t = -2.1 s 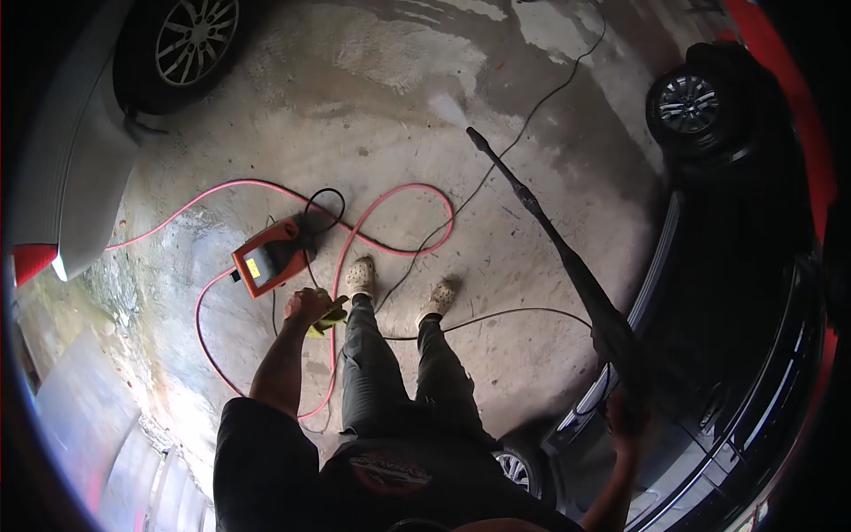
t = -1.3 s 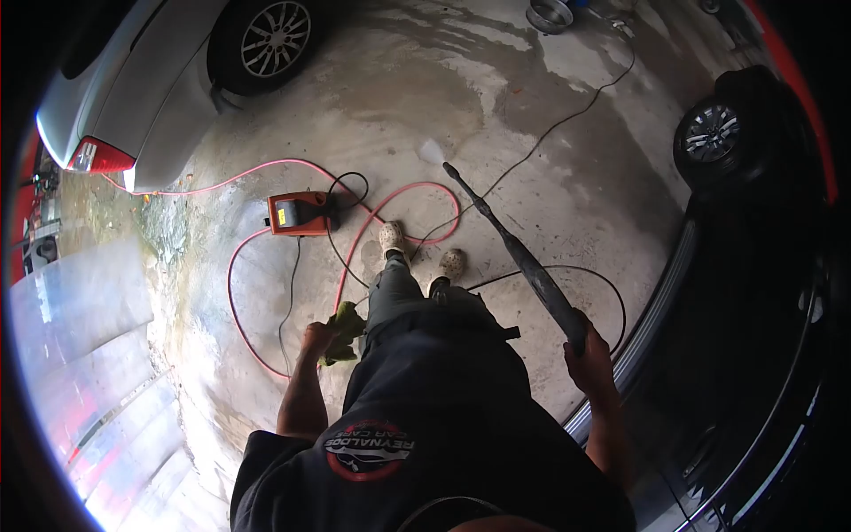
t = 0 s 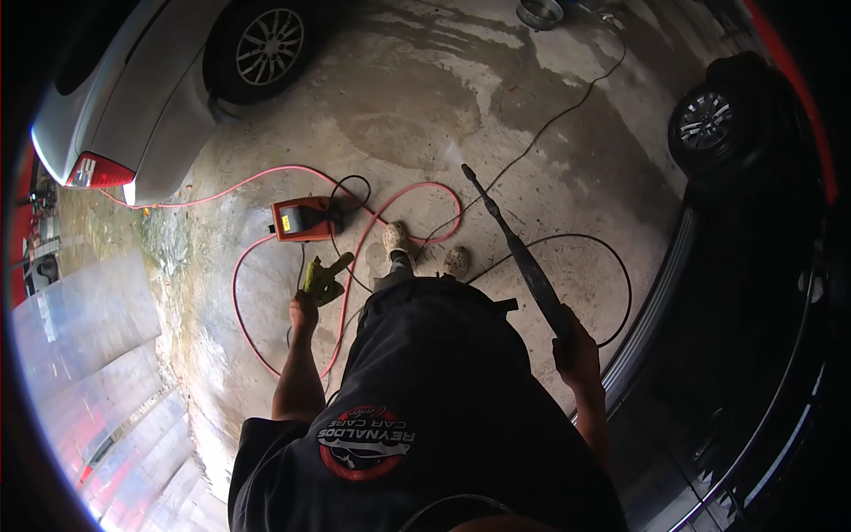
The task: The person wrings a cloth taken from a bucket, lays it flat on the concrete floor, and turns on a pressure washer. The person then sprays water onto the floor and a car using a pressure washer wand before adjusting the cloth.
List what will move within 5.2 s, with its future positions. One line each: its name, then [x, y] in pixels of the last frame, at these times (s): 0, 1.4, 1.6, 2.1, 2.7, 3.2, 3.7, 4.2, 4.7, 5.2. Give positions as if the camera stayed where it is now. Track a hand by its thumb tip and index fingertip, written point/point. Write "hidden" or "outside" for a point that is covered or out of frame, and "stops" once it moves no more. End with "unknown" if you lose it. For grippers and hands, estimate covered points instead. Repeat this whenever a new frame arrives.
black pressure washer wand: [523, 258] [489, 234] [495, 232] [542, 242] [494, 219] [555, 239] [528, 213] [514, 202] [539, 224] [498, 209]
green microfiber cloth: [326, 279] [337, 278] [333, 283] [331, 278] [329, 278] [332, 284] [343, 273] [330, 290] [344, 285] [332, 285]
right hand: [559, 339]/[564, 307] [529, 320]/[535, 285] [536, 318]/[541, 283] [562, 329]/[577, 297] [536, 305]/[544, 274] [573, 321]/[586, 292] [557, 302]/[570, 269] [550, 292]/[563, 258] [563, 308]/[574, 279] [538, 296]/[550, 261]

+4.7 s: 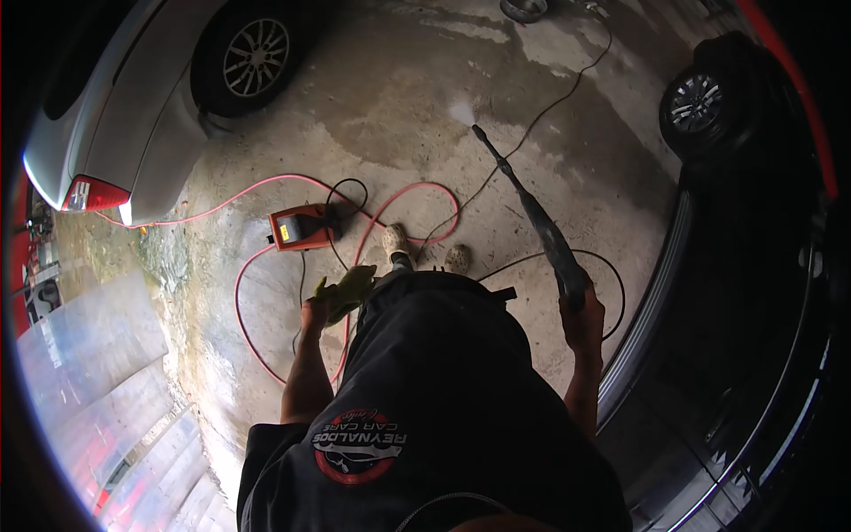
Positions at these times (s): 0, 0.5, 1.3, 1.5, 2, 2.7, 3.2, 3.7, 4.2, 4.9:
black pressure washer wand: [539, 218] [497, 206] [515, 227] [492, 221] [515, 229] [477, 225] [517, 245] [471, 234] [502, 248] [473, 236]
right hand: [567, 299]/[577, 270] [542, 289]/[552, 254] [555, 310]/[562, 275] [535, 298]/[541, 261] [560, 310]/[566, 274] [529, 299]/[529, 263] [562, 320]/[566, 285] [531, 310]/[529, 273] [547, 322]/[550, 286] [530, 316]/[531, 279]

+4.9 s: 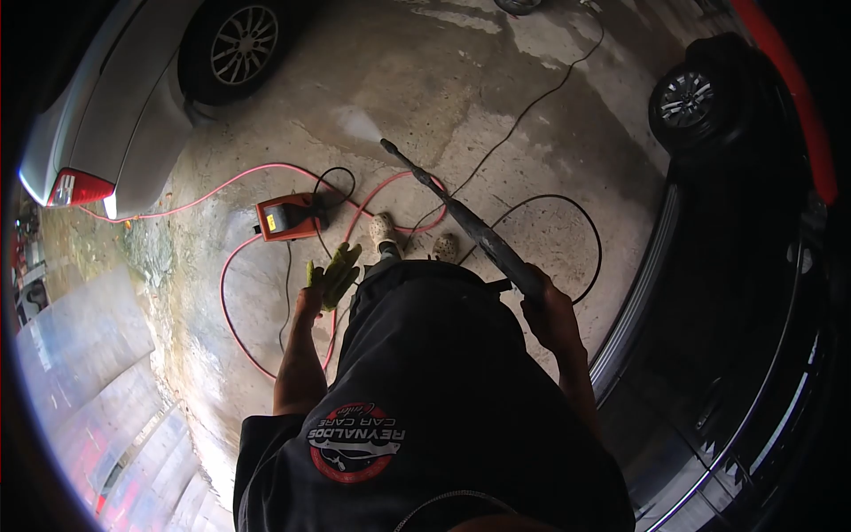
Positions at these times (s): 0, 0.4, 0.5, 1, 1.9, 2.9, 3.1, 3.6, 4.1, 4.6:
black pressure washer wand: [471, 223] [486, 228] [480, 223] [514, 236] [506, 221] [497, 204] [520, 212] [542, 212] [504, 194] [510, 197]
right hand: [529, 304]/[529, 266] [534, 309]/[540, 273] [528, 306]/[535, 270] [553, 319]/[562, 284] [548, 308]/[557, 273] [544, 294]/[554, 261] [560, 300]/[570, 269] [573, 303]/[586, 271] [550, 282]/[560, 248] [553, 284]/[563, 250]

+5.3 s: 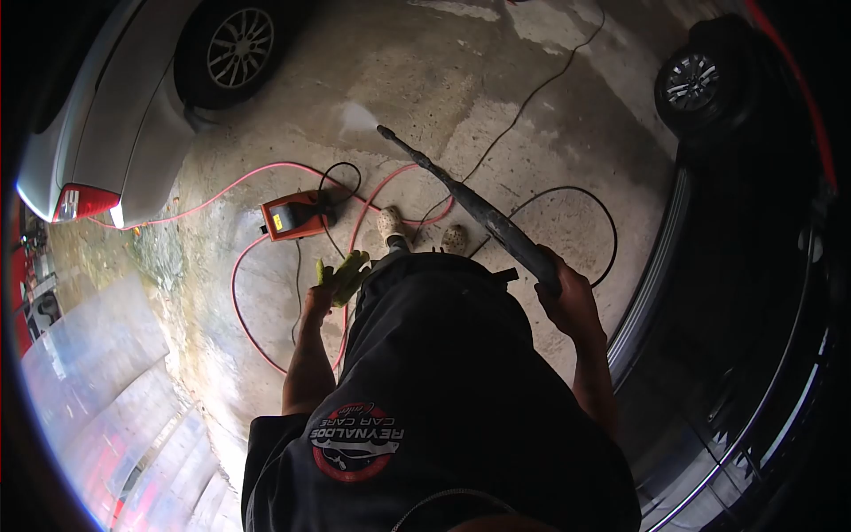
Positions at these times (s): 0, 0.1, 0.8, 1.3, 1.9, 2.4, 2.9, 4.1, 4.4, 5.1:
black pressure washer wand: [479, 209] [485, 197] [469, 213] [483, 193] [549, 209] [504, 180] [565, 219] [550, 242] [509, 238] [524, 244]
right hand: [542, 280]/[543, 248] [544, 276]/[549, 240] [531, 289]/[532, 253] [539, 279]/[546, 242] [586, 304]/[599, 270] [561, 275]/[573, 239] [599, 315]/[614, 285] [596, 330]/[609, 292] [572, 324]/[578, 286] [583, 327]/[587, 289]

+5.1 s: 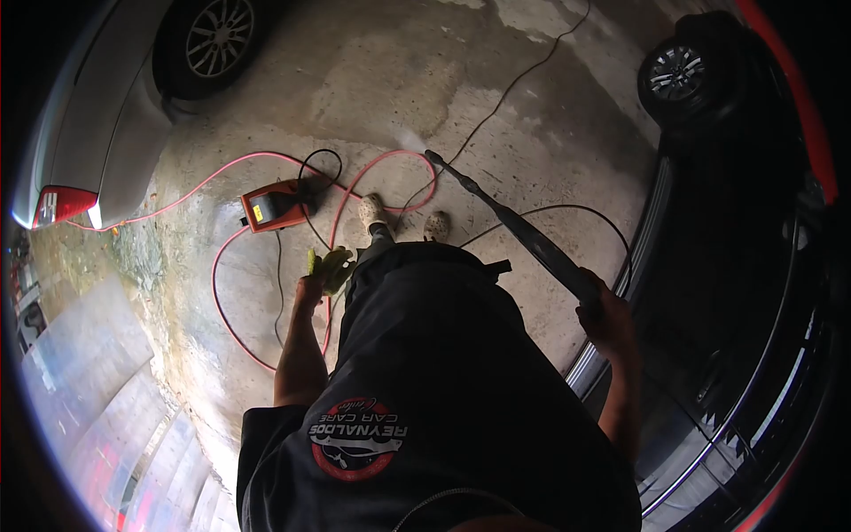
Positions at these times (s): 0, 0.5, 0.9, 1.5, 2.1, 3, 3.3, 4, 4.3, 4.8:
black pressure washer wand: [520, 229] [471, 203] [500, 219] [498, 202] [505, 191] [534, 194] [535, 168] [528, 185] [517, 163] [487, 148]
green microfiber cloth: [334, 269] [335, 251] [331, 264] [336, 253] [330, 262] [325, 246] [320, 192] [311, 203] [309, 205] [322, 161]
left hand: [324, 274]/[321, 281] [320, 268]/[318, 276] [321, 271]/[319, 279] [321, 267]/[319, 275] [314, 264]/[314, 277] [306, 245]/[299, 254] [292, 191]/[291, 196] [304, 188]/[298, 193] [291, 183]/[286, 187] [320, 160]/[314, 159]
right hand: [581, 311]/[584, 272] [547, 286]/[548, 251] [559, 297]/[561, 261] [562, 288]/[567, 251] [562, 286]/[572, 247] [565, 275]/[574, 256] [549, 218]/[559, 207] [506, 231]/[506, 229] [487, 243]/[491, 241] [488, 144]/[497, 136]

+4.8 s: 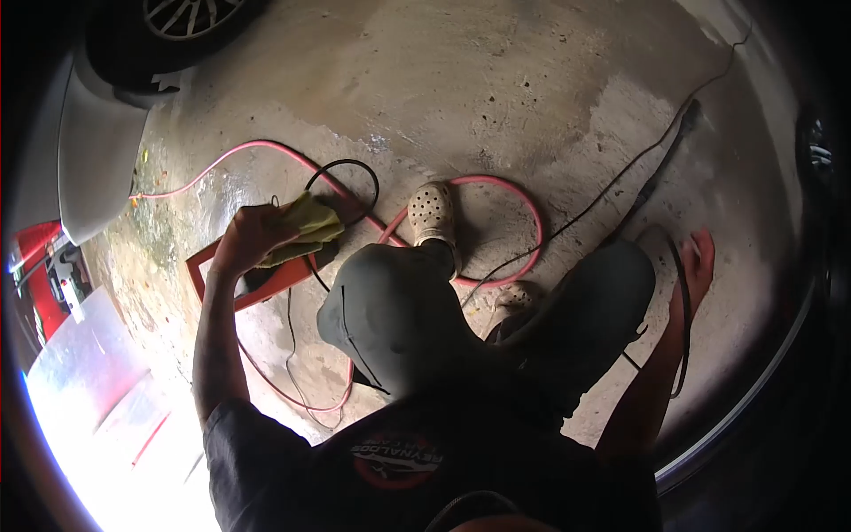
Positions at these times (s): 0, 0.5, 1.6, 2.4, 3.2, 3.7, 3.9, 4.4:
green microfiber cloth: [303, 226] [340, 86] [465, 41] [495, 26] [490, 45] stops
left hand: [293, 227]/[287, 216] [218, 101]/[247, 80] outside [386, 48]/[389, 44] [394, 77]/[391, 81] [399, 72]/[396, 61] [494, 48]/[492, 31] [574, 33]/[556, 16]
right hand: [680, 247]/[696, 231] [641, 287]/[647, 283] [600, 38]/[604, 38] [559, 90]/[559, 82] [538, 120]/[541, 114] [544, 145]/[550, 128] [597, 209]/[612, 208] [559, 303]/[591, 289]

